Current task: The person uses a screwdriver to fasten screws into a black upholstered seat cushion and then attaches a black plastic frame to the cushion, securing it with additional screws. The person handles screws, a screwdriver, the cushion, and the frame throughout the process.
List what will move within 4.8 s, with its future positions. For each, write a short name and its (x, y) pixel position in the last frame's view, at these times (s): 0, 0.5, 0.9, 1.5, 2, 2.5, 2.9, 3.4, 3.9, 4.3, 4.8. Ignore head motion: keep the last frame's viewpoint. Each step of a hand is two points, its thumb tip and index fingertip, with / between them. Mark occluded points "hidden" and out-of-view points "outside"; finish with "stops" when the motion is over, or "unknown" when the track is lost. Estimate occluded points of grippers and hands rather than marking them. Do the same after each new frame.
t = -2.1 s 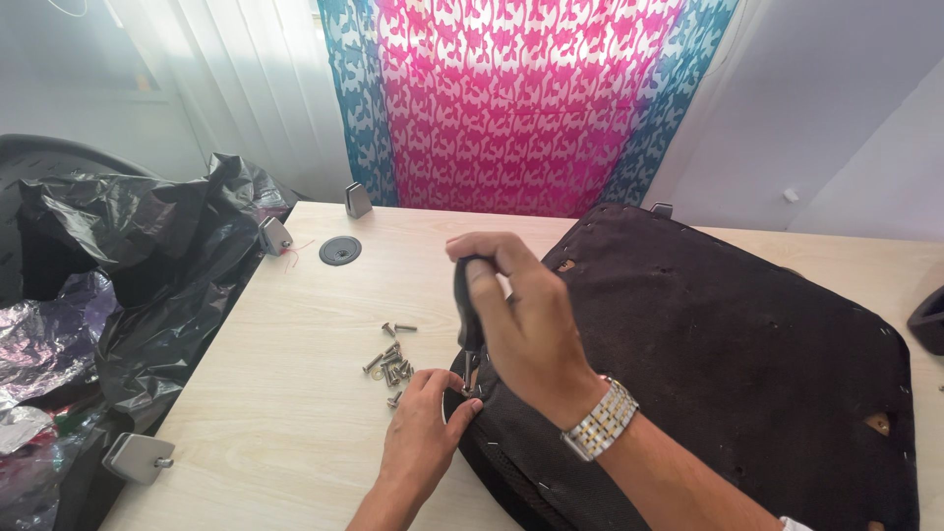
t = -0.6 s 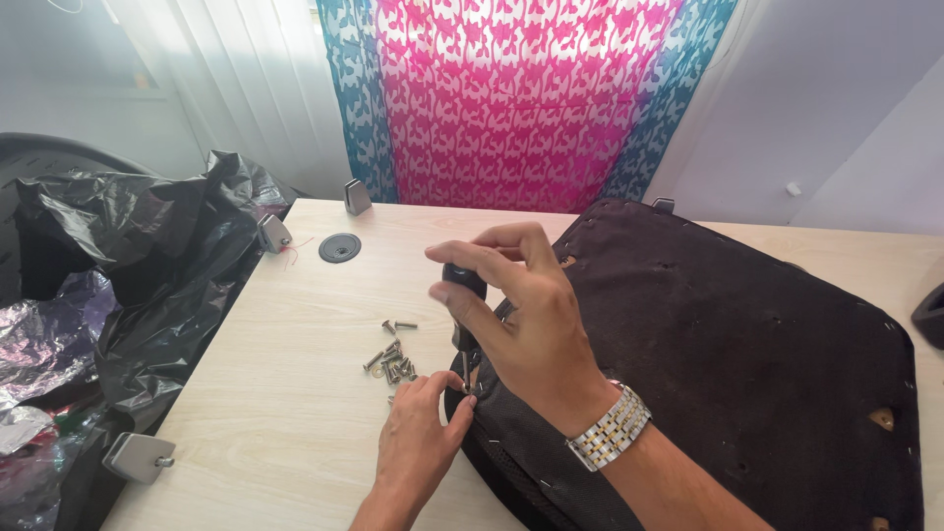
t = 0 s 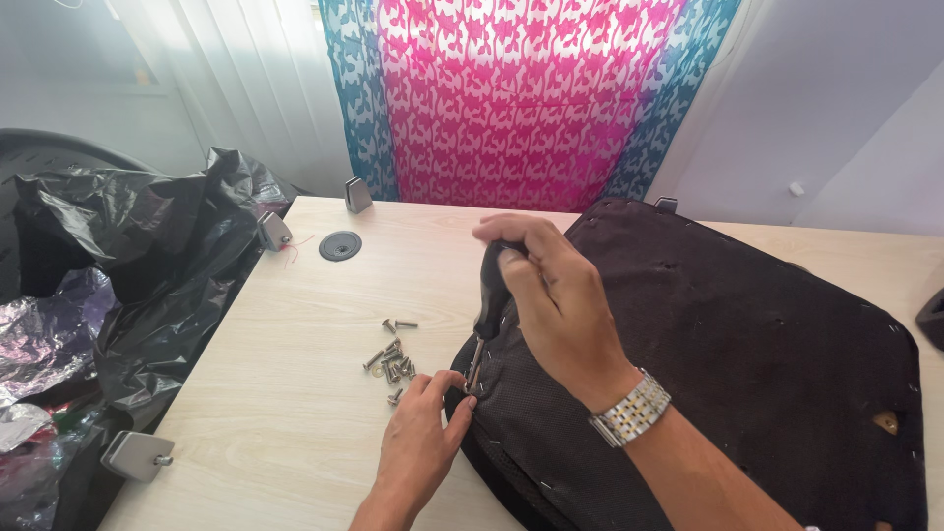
black-handled screwdriver: (488, 313) (468, 329) (457, 334) (464, 322) (450, 332) (455, 311) (446, 302) (454, 326) (461, 322) (456, 306) (516, 310)
right hand: (495, 252)/(479, 232) (447, 289)/(455, 250) (422, 289)/(433, 258) (455, 268)/(445, 242) (427, 283)/(424, 248) (415, 296)/(429, 266) (412, 311)/(418, 259) (442, 288)/(435, 260) (447, 275)/(439, 239) (433, 309)/(431, 268) (547, 265)/(554, 227)

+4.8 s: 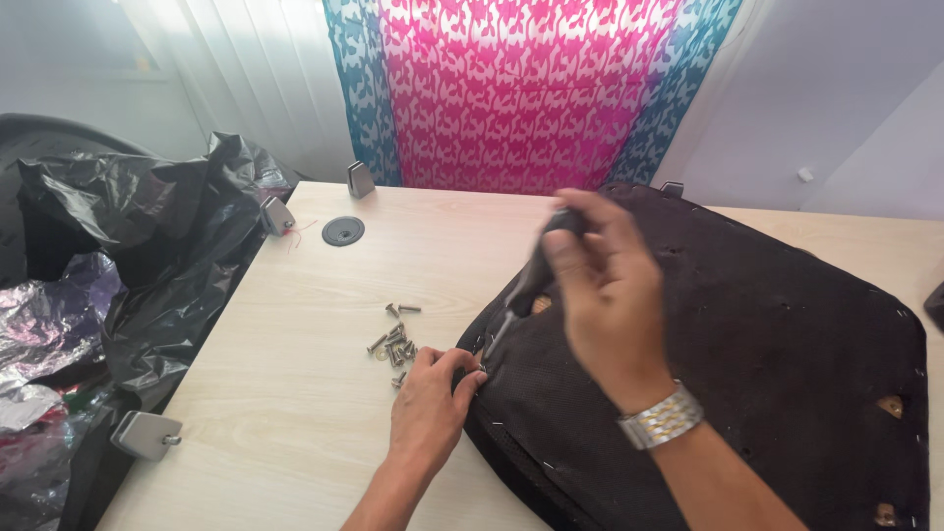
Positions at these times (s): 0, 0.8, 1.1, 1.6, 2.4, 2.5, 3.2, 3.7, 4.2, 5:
black-handled screwdriver: (525, 289) (611, 368) (609, 364) (775, 411) (861, 385) (853, 373) (839, 382) (854, 392) stops
black seat cushion: (704, 358) (704, 358) (704, 358) (700, 369) (708, 384) (708, 380) (700, 366) stops
metal screw: (479, 369) (380, 376) hidden hidden hidden hidden hidden hidden hidden hidden
left hand: (479, 375)/(470, 369) (383, 379)/(379, 376) (383, 366)/(375, 355) (508, 354)/(477, 311) (508, 390)/(465, 375) (511, 394)/(466, 383) (565, 396)/(518, 356) (661, 400)/(629, 353) (676, 403)/(644, 358) (782, 347)/(738, 327)
right hand: (557, 243)/(565, 206) (667, 390)/(689, 381) (646, 402)/(677, 384) (801, 461)/(856, 479) (895, 427)/(938, 449) (887, 413)/(929, 431) (819, 427)/(867, 418) (813, 454)/(897, 427) (832, 464)/(927, 437) outside

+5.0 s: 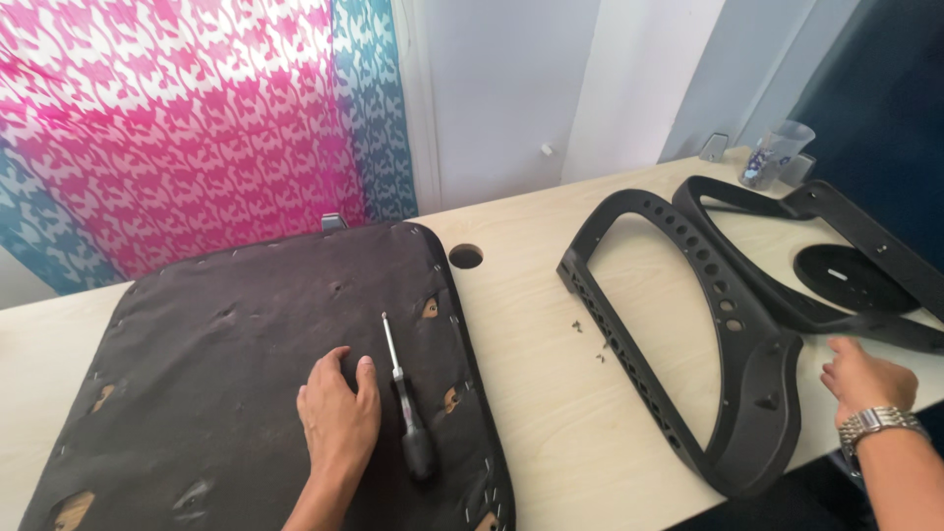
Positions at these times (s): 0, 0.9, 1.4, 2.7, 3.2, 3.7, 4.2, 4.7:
black plastic armrest frame: (819, 263) (842, 258) (855, 173) (342, 345) (100, 412) outside outside outside
left hand: (365, 358)/(341, 348) (605, 273)/(582, 257) (585, 266)/(560, 251) (222, 484)/(213, 491) outside outside outside outside
right hand: (833, 341)/(847, 356) (820, 314)/(820, 316) (856, 280)/(862, 281) (439, 294)/(428, 299) (121, 450)/(156, 411) outside/(50, 441) outside/(31, 496) outside

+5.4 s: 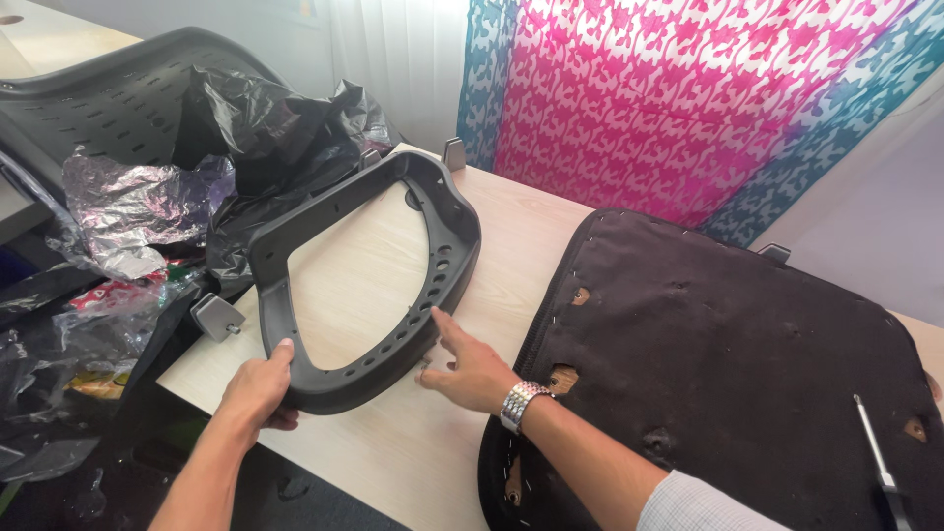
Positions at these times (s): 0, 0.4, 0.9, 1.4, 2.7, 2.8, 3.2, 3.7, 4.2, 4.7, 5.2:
black-handled screwdriver: (887, 481) (887, 481) (887, 481) (887, 481) (887, 481) (887, 481) (887, 481) (887, 481) (887, 481) (912, 516) (932, 488)
black plastic armrest frame: (363, 280) (383, 309) (389, 316) (371, 303) stops
curved gray plastic strip: outside outside outside outside outside outside (663, 264) (344, 273) (457, 252) stops
left hand: (286, 339)/(294, 385) (319, 389)/(330, 443) (327, 390)/(299, 436) (578, 376)/(548, 369) (836, 432)/(806, 419) (919, 459)/(875, 436) (672, 410)/(675, 422) (350, 365)/(358, 370) (444, 348)/(403, 316) (781, 436)/(739, 386) (850, 484)/(813, 423)
right hand: (419, 380)/(437, 303) (434, 401)/(454, 350) (471, 393)/(483, 343) (748, 424)/(749, 401) outside outside (672, 382)/(667, 374) (555, 411)/(547, 389) (659, 404)/(652, 383) (940, 522)/(934, 501) outside

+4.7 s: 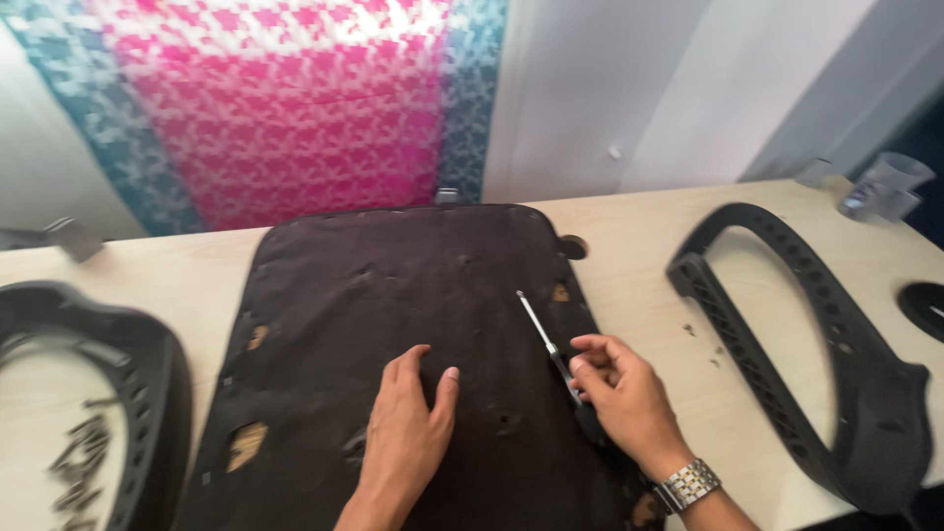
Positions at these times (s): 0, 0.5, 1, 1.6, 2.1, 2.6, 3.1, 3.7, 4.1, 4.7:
black-handled screwdriver: (563, 369) (582, 333) (629, 357) (632, 357) (632, 357) hidden hidden (639, 363) (685, 301) (491, 319)
black plastic armrest frame: (799, 351) (799, 351) (799, 351) (800, 346) (761, 268) (479, 302) (444, 348) (438, 348) (440, 347) (393, 371)
left hand: (447, 370)/(416, 342) (524, 369)/(492, 334) (524, 371)/(492, 335) (526, 371)/(495, 337) (512, 352)/(485, 337) (344, 350)/(298, 361) (360, 455)/(332, 488) (253, 348)/(258, 350) (235, 356)/(250, 351) (296, 459)/(254, 412)
right hand: (577, 363)/(575, 347) (597, 369)/(607, 357) (631, 393)/(657, 380) (742, 392)/(761, 394) (732, 332)/(748, 326) (569, 377)/(566, 351) (577, 352)/(565, 335) (648, 405)/(665, 383) (708, 324)/(732, 318) (526, 275)/(513, 279)

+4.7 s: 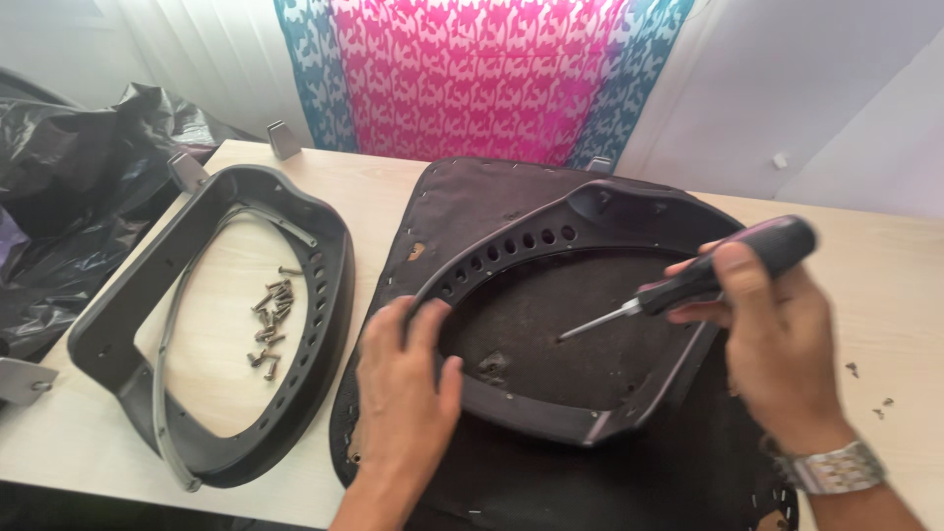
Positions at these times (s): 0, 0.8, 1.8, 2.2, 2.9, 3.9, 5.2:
black-handled screwdriver: (676, 291) (569, 322) (568, 344) (568, 342) (556, 332) (550, 329) (536, 318)
black plastic armrest frame: (575, 310) (547, 314) (583, 328) (569, 326) (553, 323) (551, 317) (551, 314)
left hand: (456, 363)/(432, 313) (503, 453)/(495, 382) (499, 406)/(491, 409) (497, 409)/(494, 409) (492, 409)/(488, 416) (489, 405)/(478, 417) (483, 403)/(481, 417)
right hand: (738, 254)/(710, 257) (585, 285)/(586, 265) (576, 321)/(586, 248) (581, 304)/(598, 238) (580, 265)/(588, 222) (563, 267)/(595, 239) (552, 244)/(562, 215)

